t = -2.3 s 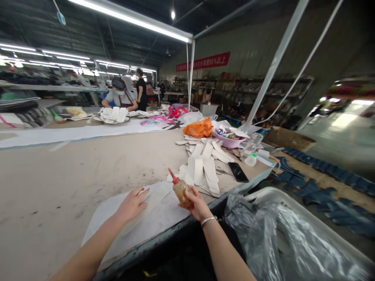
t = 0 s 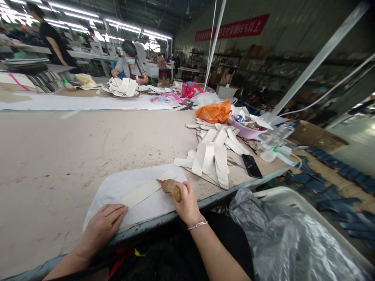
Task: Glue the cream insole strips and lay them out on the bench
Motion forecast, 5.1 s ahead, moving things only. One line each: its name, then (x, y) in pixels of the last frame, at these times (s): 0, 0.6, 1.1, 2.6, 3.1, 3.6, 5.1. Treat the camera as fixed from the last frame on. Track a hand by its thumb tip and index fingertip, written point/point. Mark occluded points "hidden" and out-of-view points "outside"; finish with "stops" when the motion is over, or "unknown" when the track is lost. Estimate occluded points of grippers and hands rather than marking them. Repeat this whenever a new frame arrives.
glue bottle with red nozzle: (171, 188) (185, 182) (148, 205) (169, 196) (179, 187) (186, 184) hidden
cream insole strip: (145, 191) (147, 190) (148, 189) (145, 191) (144, 191) (145, 190) (138, 135)
left hand: (123, 214)/(127, 210) (123, 214)/(127, 209) (123, 213)/(128, 210) (124, 213)/(127, 210) (124, 214)/(127, 210) (126, 208)/(127, 213) (139, 142)/(137, 144)
right hand: (174, 195)/(175, 184) (185, 186)/(189, 177) (150, 212)/(153, 197) (171, 203)/(175, 191) (183, 192)/(183, 183) (188, 187)/(191, 179) unknown

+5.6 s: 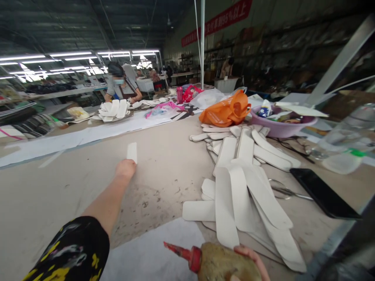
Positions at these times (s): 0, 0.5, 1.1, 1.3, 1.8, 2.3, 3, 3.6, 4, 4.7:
glue bottle with red nozzle: hidden (228, 275) outside outside outside outside outside outside outside outside
cream insole strip: (203, 211) (203, 211) (203, 210) (185, 232) outside outside outside outside outside outside
curved cream insole strip: (224, 208) (224, 208) (224, 208) (224, 208) (224, 208) (167, 246) (183, 214) stops
left hand: (135, 165)/(134, 166) (137, 163)/(133, 163) (187, 210)/(185, 213) (173, 239)/(165, 225) outside outside/(140, 273) outside outside outside outside

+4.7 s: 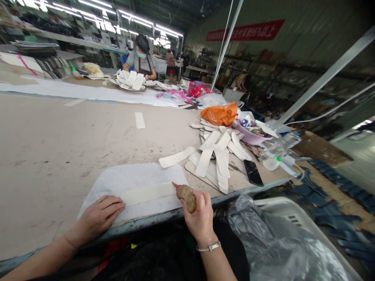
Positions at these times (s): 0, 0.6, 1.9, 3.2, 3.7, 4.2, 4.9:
glue bottle with red nozzle: (186, 196) (150, 204) (192, 201) (196, 193) (197, 197) (209, 188) (200, 181)
cream insole strip: (148, 193) (147, 192) (149, 192) (150, 192) (149, 192) (126, 177) (111, 118)
left hand: (118, 210)/(124, 206) (118, 209)/(124, 208) (119, 210)/(123, 207) (119, 210)/(123, 206) (119, 207)/(123, 206) (101, 171)/(97, 172) (97, 111)/(92, 107)
right hand: (187, 201)/(191, 192) (153, 212)/(157, 198) (192, 204)/(196, 196) (195, 197)/(202, 188) (197, 201)/(202, 190) (212, 188)/(218, 183) (204, 179)/(208, 177)

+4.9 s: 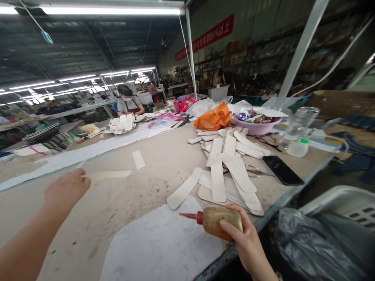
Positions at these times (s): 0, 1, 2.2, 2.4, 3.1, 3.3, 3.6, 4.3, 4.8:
glue bottle with red nozzle: (220, 221) (217, 218) (220, 223) (218, 228) (173, 263) (170, 265) (183, 251) (210, 228) (179, 274)
cream insole strip: (105, 176) (132, 165) stops
curved cream insole strip: (185, 188) (185, 188) (185, 197) (177, 226) (170, 230) (170, 230) (171, 231) (170, 232) (174, 230)
left hand: (87, 178)/(83, 176) (136, 175)/(135, 177) (171, 209)/(169, 204) (159, 237)/(155, 233) (147, 278)/(151, 265) outside/(154, 269) stops
right hand: (224, 219)/(229, 208) (222, 216)/(224, 207) (224, 224)/(230, 210) (221, 231)/(227, 215) (176, 275)/(177, 253) (173, 278)/(173, 255) (186, 260)/(186, 243) (210, 234)/(214, 222) outside/(181, 263)

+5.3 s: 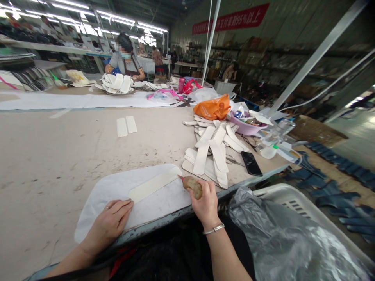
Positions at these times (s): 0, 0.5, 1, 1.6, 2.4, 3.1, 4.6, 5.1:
glue bottle with red nozzle: (192, 186) (157, 202) (191, 182) (193, 184) (152, 200) (178, 192) (197, 176) (198, 174)
curved cream insole strip: (154, 185) (156, 182) (153, 185) (154, 185) (157, 181) (154, 185) (153, 137) (146, 128)
left hand: (127, 211)/(134, 205) (128, 211)/(134, 204) (127, 212)/(133, 204) (127, 212)/(133, 204) (127, 211)/(134, 204) (130, 208)/(134, 204) (148, 149)/(147, 150) (150, 140)/(152, 140)
right hand: (192, 189)/(196, 181) (158, 210)/(161, 195) (191, 185)/(197, 178) (193, 188)/(197, 180) (153, 206)/(157, 193) (179, 196)/(183, 186) (200, 175)/(206, 172) (202, 172)/(205, 171)

